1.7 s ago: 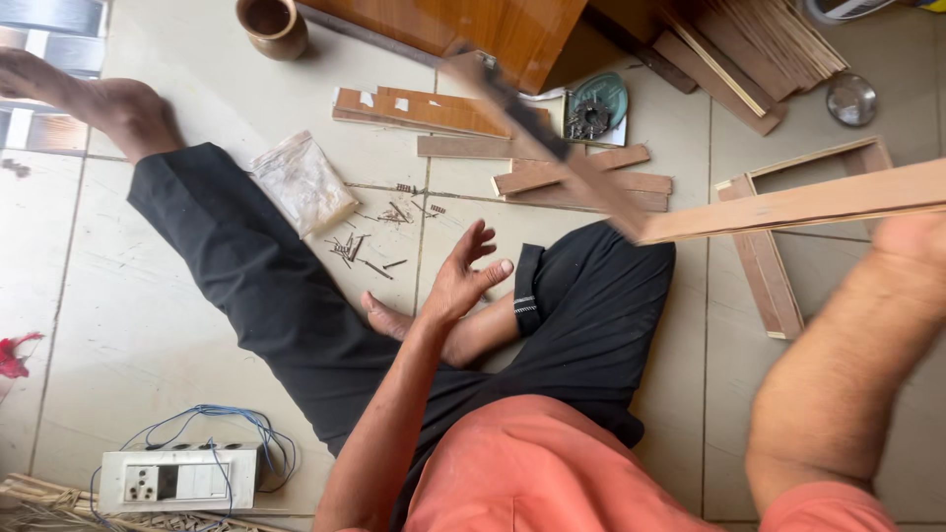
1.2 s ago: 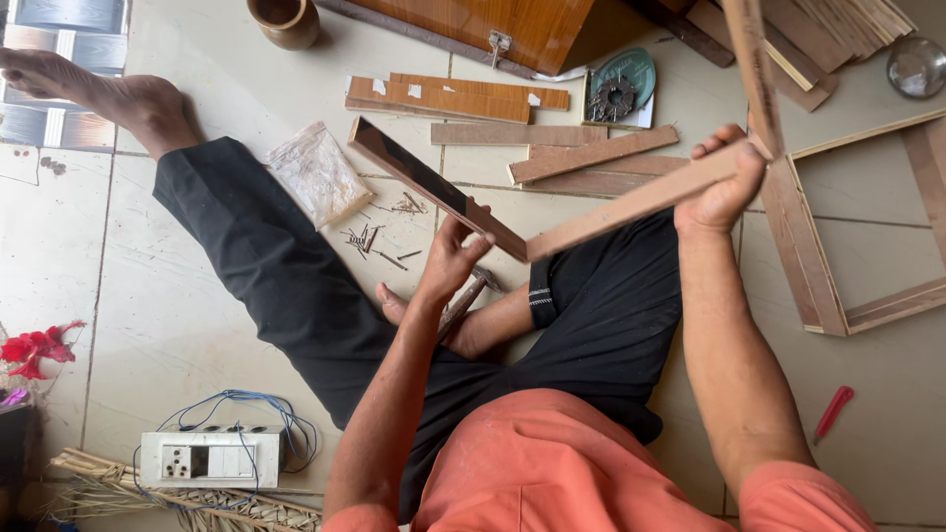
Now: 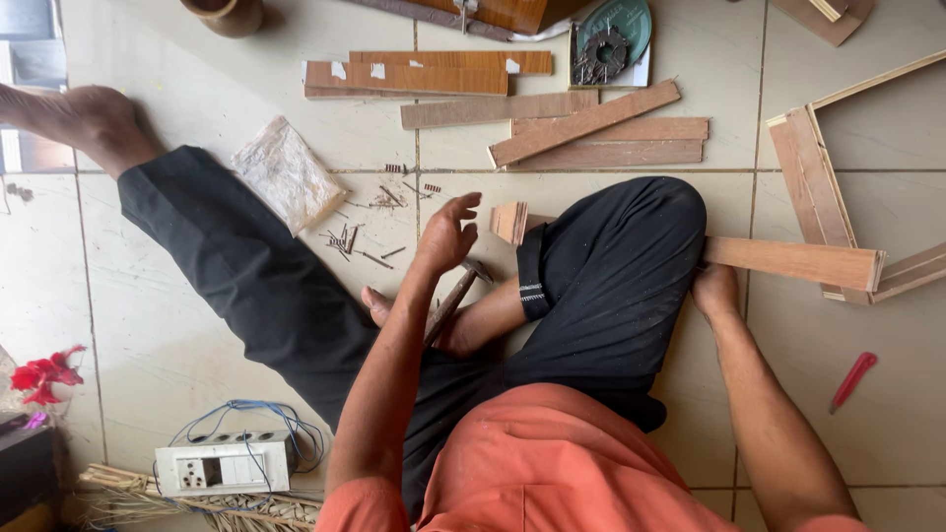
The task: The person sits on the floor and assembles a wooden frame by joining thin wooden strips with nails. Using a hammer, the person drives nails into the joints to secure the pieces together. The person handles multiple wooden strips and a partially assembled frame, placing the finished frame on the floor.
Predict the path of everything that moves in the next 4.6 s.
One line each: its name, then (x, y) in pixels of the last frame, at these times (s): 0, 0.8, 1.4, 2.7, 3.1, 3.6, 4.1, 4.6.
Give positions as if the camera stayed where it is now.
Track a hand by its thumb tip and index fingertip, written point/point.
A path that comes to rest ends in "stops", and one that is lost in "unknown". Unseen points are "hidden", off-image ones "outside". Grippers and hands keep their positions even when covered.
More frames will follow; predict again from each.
partially assembled wooden frame: (746, 256) (745, 260) (659, 189) (516, 225) (529, 215) (541, 214) (550, 210) (565, 207)
thin wooden strip: (585, 123) (544, 130) (647, 256) (693, 260) (687, 243) (678, 245) (682, 243) (680, 237)
left hand: (475, 225)/(480, 188) (478, 152)/(467, 135) (493, 267)/(489, 230) (527, 271)/(521, 200) (525, 267)/(511, 183) (493, 258)/(474, 214) (431, 224)/(428, 216) (498, 248)/(486, 191)
right hand: (687, 247)/(695, 225) (678, 318)/(712, 294) (652, 298)/(688, 246) (668, 290)/(677, 239) (643, 292)/(667, 217) (516, 251)/(504, 180) (515, 251)/(508, 181) (501, 250)/(505, 185)

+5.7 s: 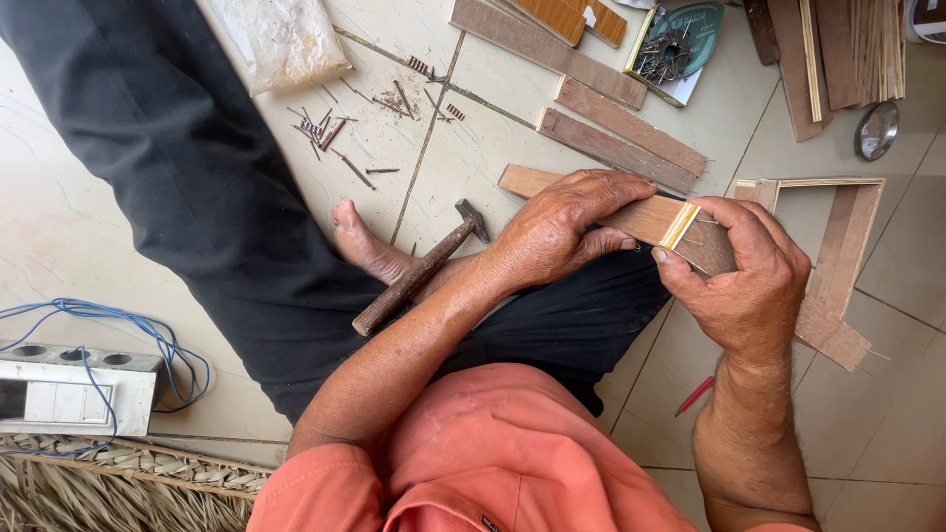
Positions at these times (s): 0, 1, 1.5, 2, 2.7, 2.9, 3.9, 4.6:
partially assembled wooden frame: (647, 220) (654, 229) (651, 230) (645, 230) (641, 234) (629, 226) (655, 242) (648, 242)
thin wooden strip: (776, 299) (783, 295) (781, 295) (785, 303) (786, 310) (802, 323) (782, 327) (769, 323)
hammer with wooden handle: (421, 270) (421, 270) (421, 270) (421, 270) (421, 270) (421, 270) (546, 321) (549, 347)
left hand: (630, 248)/(649, 187) (673, 214)/(680, 200) (674, 216)/(680, 200) (671, 209)/(678, 199) (669, 206)/(673, 190) (537, 227)/(526, 195) (566, 452)/(545, 371) (622, 467)/(592, 386)
right hand: (661, 249)/(698, 209) (658, 252)/(699, 203) (658, 249)/(699, 205) (656, 255)/(700, 205) (654, 258)/(697, 211) (651, 261)/(696, 217) (628, 271)/(682, 228) (627, 271)/(674, 236)

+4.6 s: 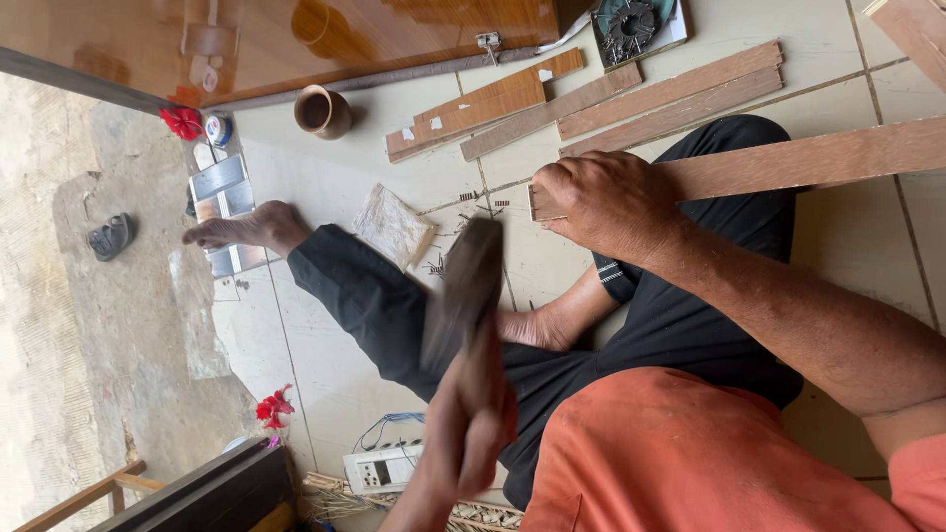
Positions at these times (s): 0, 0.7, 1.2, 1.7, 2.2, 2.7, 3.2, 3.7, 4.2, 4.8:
partially assembled wooden frame: (537, 202) (532, 202) (533, 207) (499, 211) (503, 209) (497, 212) (532, 198) stops
thin wooden strip: (754, 168) (758, 165) (732, 170) (648, 173) (666, 169) (666, 167) (676, 172) (757, 163) stops
hammer with wooden handle: (470, 318) (409, 383) (465, 257) (464, 183) (474, 182) (463, 162) (465, 161) (492, 260) (445, 286) (469, 267)
left hand: (490, 373)/(502, 329) (478, 407)/(497, 347) (488, 359)/(475, 303) (530, 266)/(498, 210) (534, 264)/(503, 212) (530, 245)/(499, 188) (519, 244)/(489, 186) (488, 350)/(488, 302) (474, 364)/(475, 290) (464, 354)/(471, 313)
right hand: (550, 229)/(548, 185) (542, 226)/(547, 186) (544, 224)/(543, 176) (546, 211)/(536, 164) (559, 207)/(542, 164) (554, 206)/(539, 164) (546, 215)/(528, 170) (543, 227)/(545, 171) (543, 230)/(543, 183) (540, 228)/(540, 186)

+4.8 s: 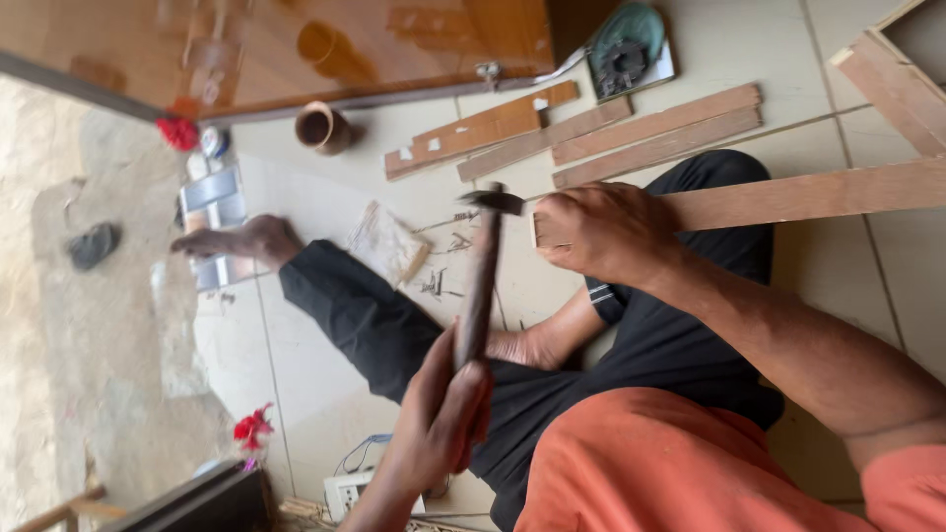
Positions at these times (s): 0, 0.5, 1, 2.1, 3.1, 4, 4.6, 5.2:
partially assembled wooden frame: (538, 229) (536, 229) (536, 228) (539, 229) (538, 232) (514, 244) (502, 233) (553, 219)
thin wooden strip: (754, 201) (766, 200) (768, 197) (760, 203) (762, 203) (678, 219) (612, 214) (669, 202)
hammer with wooden handle: (479, 288) (368, 370) (470, 305) (493, 319) (497, 310) (512, 347) (497, 336) (519, 345)
left hand: (475, 374)/(479, 334) (449, 425)/(434, 348) (479, 383)/(476, 337) (482, 399)/(476, 353) (486, 390)/(470, 342) (540, 363)/(540, 354) (535, 355)/(533, 341) (541, 354)/(533, 354)
right hand: (546, 252)/(546, 212) (545, 253)/(542, 212) (543, 252)/(543, 211) (540, 257)/(541, 212) (539, 255)/(542, 215) (547, 250)/(530, 202) (539, 244)/(512, 210) (644, 246)/(639, 184)

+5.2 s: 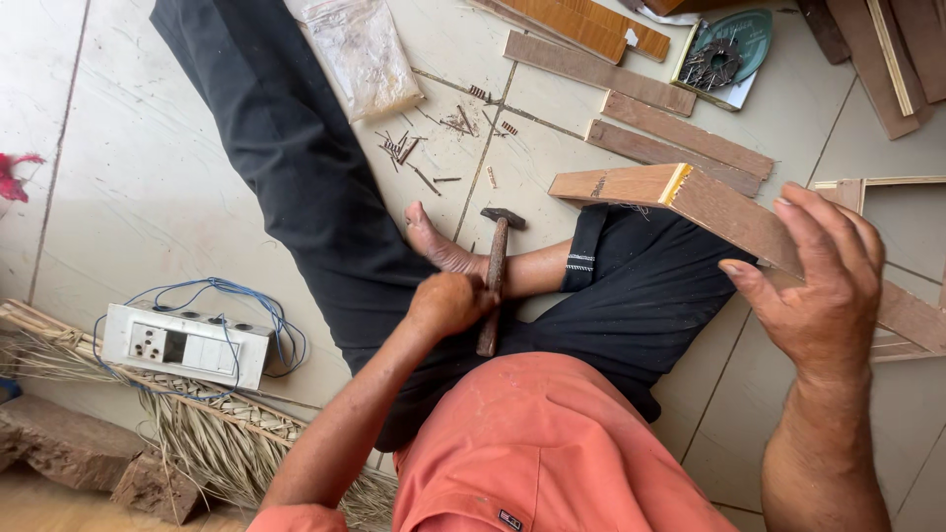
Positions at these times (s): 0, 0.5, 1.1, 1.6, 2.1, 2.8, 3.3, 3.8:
partially assembled wooden frame: (650, 186) (703, 208) (740, 184) (840, 114) (637, 155) (614, 131) (652, 111) (733, 176)
thin wooden strip: (791, 248) (786, 252) (804, 195) (926, 92) (647, 119) (655, 112) hidden hidden
left hand: (494, 293)/(477, 286) (493, 179)/(497, 172) (485, 196)/(487, 173) (496, 192)/(494, 172) (416, 170)/(481, 144) (686, 340)/(714, 281) (507, 210)/(494, 161) (561, 231)/(547, 153)
right hand: (722, 268)/(780, 216) (781, 318)/(852, 270) (830, 248)/(875, 214) outside (782, 74)/(759, 38) (683, 59)/outside (670, 148)/(665, 19) (760, 212)/(758, 131)

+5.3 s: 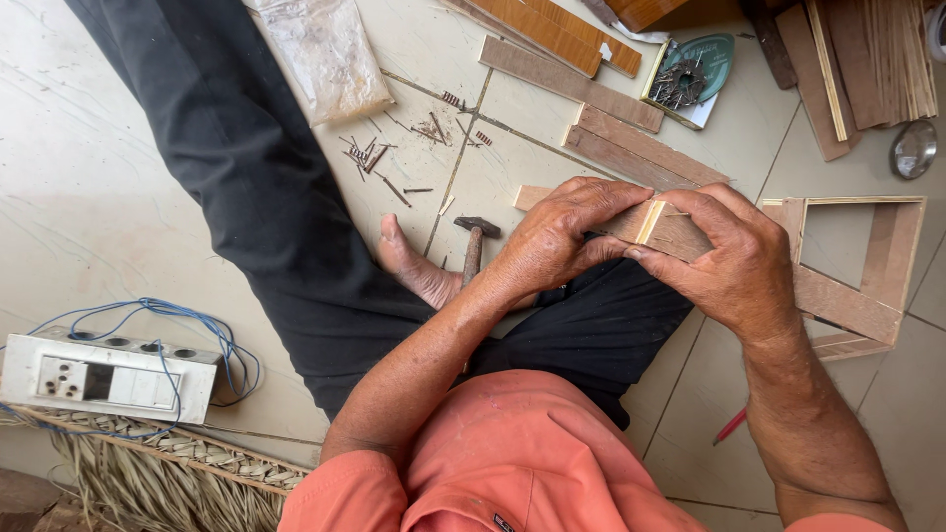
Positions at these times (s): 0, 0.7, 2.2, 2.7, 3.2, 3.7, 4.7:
partially assembled wooden frame: (680, 236) (676, 234) (684, 233) (681, 239) (681, 238) (680, 238) (720, 273)
hammer with wooden handle: (473, 259) (473, 259) (473, 259) (473, 259) (473, 259) (473, 259) (458, 289)
left hand: (631, 254)/(644, 190) (636, 258)/(650, 190) (663, 212)/(674, 208) (657, 214)/(670, 210) (655, 205)/(669, 207) (656, 207)/(670, 207) (476, 282)/(459, 245)
right hand: (634, 254)/(664, 197) (643, 250)/(672, 198) (648, 249)/(676, 193) (646, 254)/(674, 197) (644, 253)/(671, 197) (644, 255)/(674, 198) (618, 261)/(644, 214)

